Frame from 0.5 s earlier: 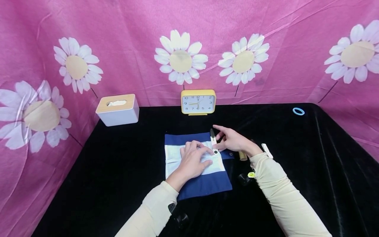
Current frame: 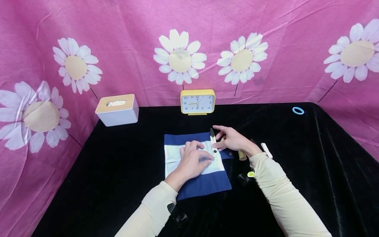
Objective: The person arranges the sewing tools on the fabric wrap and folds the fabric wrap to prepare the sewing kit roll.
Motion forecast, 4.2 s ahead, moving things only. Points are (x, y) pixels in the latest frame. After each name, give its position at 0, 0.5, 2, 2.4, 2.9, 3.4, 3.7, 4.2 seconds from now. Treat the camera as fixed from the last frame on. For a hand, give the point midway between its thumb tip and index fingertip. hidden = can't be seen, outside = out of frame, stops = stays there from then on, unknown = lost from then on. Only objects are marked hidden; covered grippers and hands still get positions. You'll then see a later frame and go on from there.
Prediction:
pink thread snips with black tip: (213, 140) (214, 141) (213, 142) (213, 146) (214, 150) (215, 154) (216, 156) (216, 158)
right hand: (217, 137) (218, 136) (215, 138) (216, 140) (216, 143) (217, 146) stops

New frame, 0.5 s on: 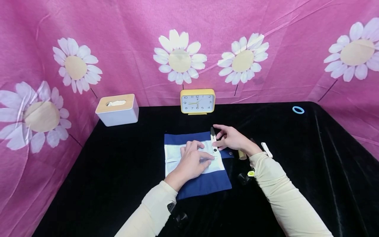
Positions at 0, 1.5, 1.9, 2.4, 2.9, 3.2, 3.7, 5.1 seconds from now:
pink thread snips with black tip: (214, 140) (213, 142) (213, 146) (214, 150) (215, 154) (216, 156) stops
right hand: (218, 136) (215, 138) (216, 140) (216, 142) (217, 146) stops

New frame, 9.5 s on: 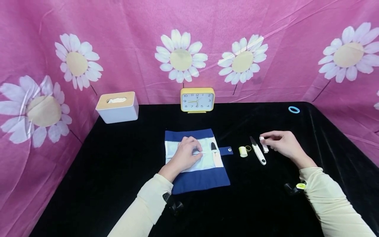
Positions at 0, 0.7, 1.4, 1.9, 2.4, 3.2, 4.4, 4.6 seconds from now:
small pink and white needle case: (264, 144) (229, 140) (206, 139) (205, 142) stops
right hand: (267, 139) (231, 135) (209, 134) (208, 139) (207, 140) (207, 141) stops

